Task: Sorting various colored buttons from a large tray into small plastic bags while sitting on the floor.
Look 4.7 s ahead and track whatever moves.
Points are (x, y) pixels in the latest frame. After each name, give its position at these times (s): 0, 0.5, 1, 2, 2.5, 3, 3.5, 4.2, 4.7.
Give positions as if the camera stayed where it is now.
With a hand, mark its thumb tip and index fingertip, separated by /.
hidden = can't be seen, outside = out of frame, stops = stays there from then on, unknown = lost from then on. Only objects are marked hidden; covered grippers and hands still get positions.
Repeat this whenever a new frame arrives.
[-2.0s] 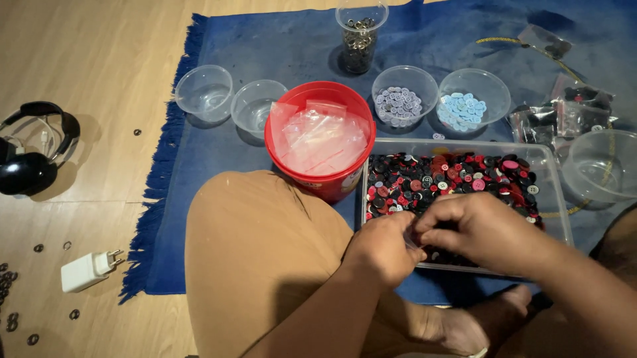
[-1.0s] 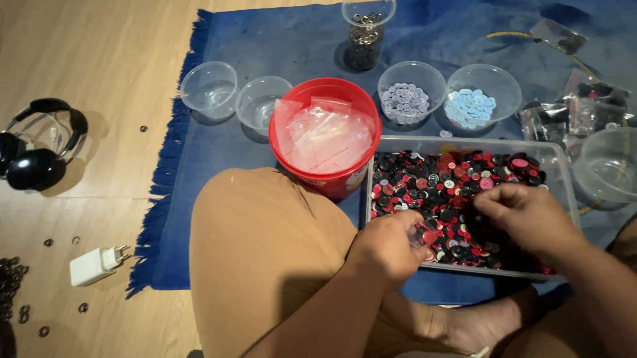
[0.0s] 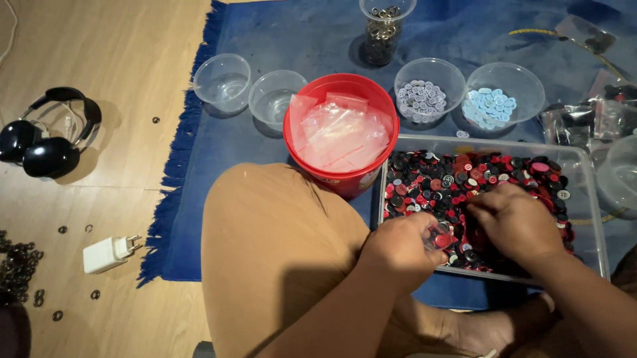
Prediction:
right hand: (476, 210)/(475, 205) (448, 202)/(453, 196) (467, 218)/(465, 220) (472, 217)/(461, 209) (518, 197)/(516, 194) (483, 216)/(484, 213) (501, 221)/(484, 216) (446, 244)/(436, 246) (496, 200)/(485, 188)

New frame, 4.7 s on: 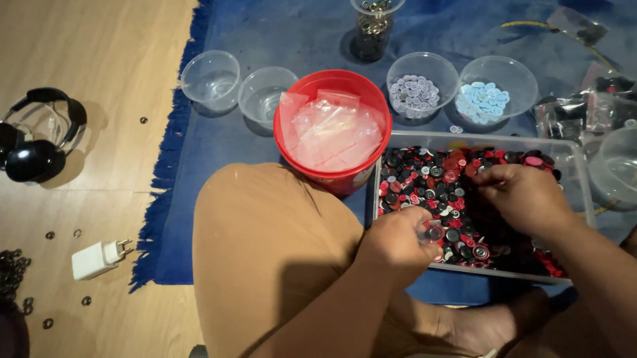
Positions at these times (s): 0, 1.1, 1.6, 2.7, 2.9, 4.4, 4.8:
small clear zip bag of buttons: (430, 232) (432, 235) (426, 239) (445, 236) (449, 238) outside outside
left hand: (433, 253)/(430, 224) (432, 254)/(429, 226) (427, 246)/(426, 233) (433, 231)/(433, 231) (437, 234)/(433, 238) (332, 151)/(337, 131) (350, 160)/(340, 135)
right hand: (491, 195)/(480, 183) (462, 203)/(460, 200) (437, 240)/(434, 244) (476, 234)/(464, 227) (478, 239)/(470, 235) (534, 198)/(528, 190) (517, 216)/(510, 207)

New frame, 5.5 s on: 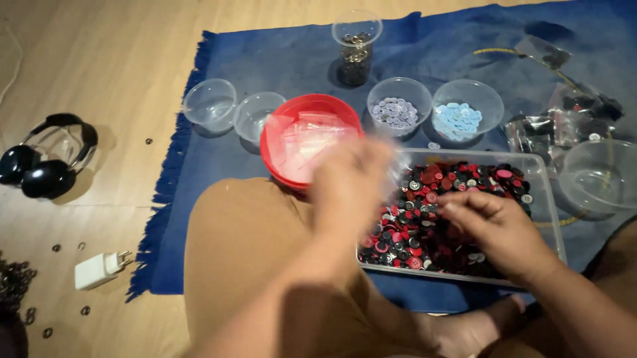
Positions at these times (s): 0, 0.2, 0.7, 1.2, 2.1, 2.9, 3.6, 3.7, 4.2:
small clear zip bag: (392, 167) (420, 244) (445, 219) (411, 208) (408, 226) (400, 246) (404, 238) (408, 240) (404, 225)
empty clear zip bag: (383, 159) (409, 219) (363, 190) (317, 140) stops
left hand: (386, 150)/(381, 159) (419, 220)/(419, 234) (345, 177)/(357, 190) (337, 147)/(299, 121) (383, 210)/(381, 199) (401, 246)/(390, 255) (402, 252)/(387, 258) (405, 256)/(389, 260) (384, 239)/(378, 230)
right hand: (453, 211)/(439, 205) (413, 249)/(407, 231) (452, 208)/(452, 211) (408, 195)/(409, 199) (432, 239)/(423, 224) (418, 243)/(408, 224) (428, 243)/(426, 234) (434, 252)/(439, 251) (419, 234)/(409, 244)

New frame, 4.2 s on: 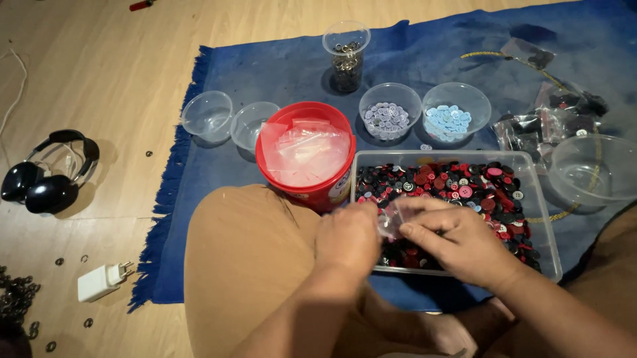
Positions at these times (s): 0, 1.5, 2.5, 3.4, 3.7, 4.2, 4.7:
small clear zip bag: (391, 221) (364, 213) (367, 218) (362, 205) (360, 205) (370, 216) (370, 229)
left hand: (374, 236)/(368, 227) (372, 234)/(363, 201) (373, 233)/(374, 203) (376, 224)/(363, 188) (378, 220)/(362, 187) (378, 240)/(370, 200) (372, 241)/(370, 215)
right hand: (403, 228)/(395, 238) (410, 234)/(408, 228) (381, 220)/(368, 208) (411, 229)/(409, 224) (385, 239)/(387, 235) (421, 214)/(417, 217) (377, 232)/(369, 224)

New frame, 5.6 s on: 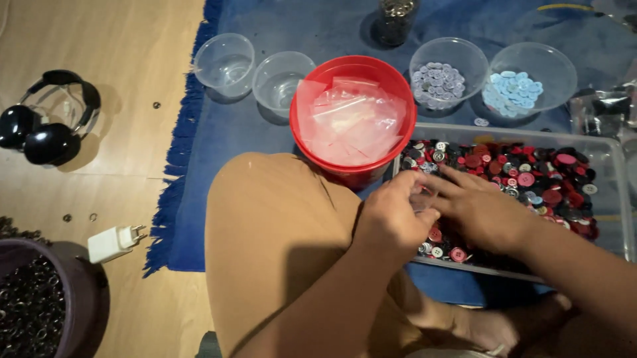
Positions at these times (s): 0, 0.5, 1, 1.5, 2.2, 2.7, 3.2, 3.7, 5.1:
small clear zip bag: (423, 196) (432, 206) (431, 212) (438, 213) (439, 214) (446, 218) (443, 218) stops
left hand: (430, 215)/(426, 186) (433, 228)/(434, 197) (430, 231)/(428, 199) (436, 236)/(434, 200) (436, 238)/(439, 209) (437, 237)/(441, 205) (435, 239)/(437, 210) stops
right hand: (458, 230)/(416, 200) (553, 210)/(537, 203) (466, 203)/(461, 197) (492, 195)/(476, 197) (466, 209)/(451, 204) (500, 193)/(489, 192) (472, 210)/(458, 207) (449, 220)/(440, 217) (456, 210)/(441, 211)

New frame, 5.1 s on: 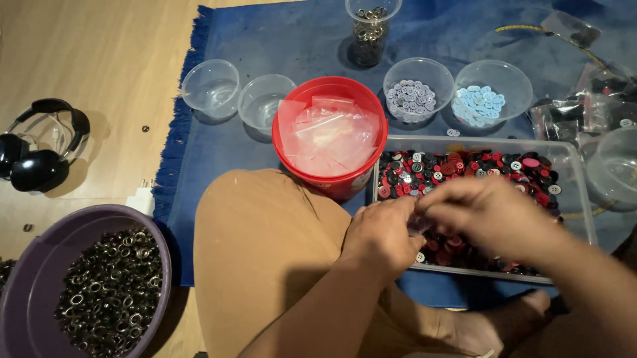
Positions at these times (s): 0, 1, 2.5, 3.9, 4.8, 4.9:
right hand: (432, 214)/(418, 216) (475, 196)/(464, 190) (476, 205)/(469, 203) (537, 194)/(521, 184) (482, 219)/(476, 213) (481, 211)/(483, 206)

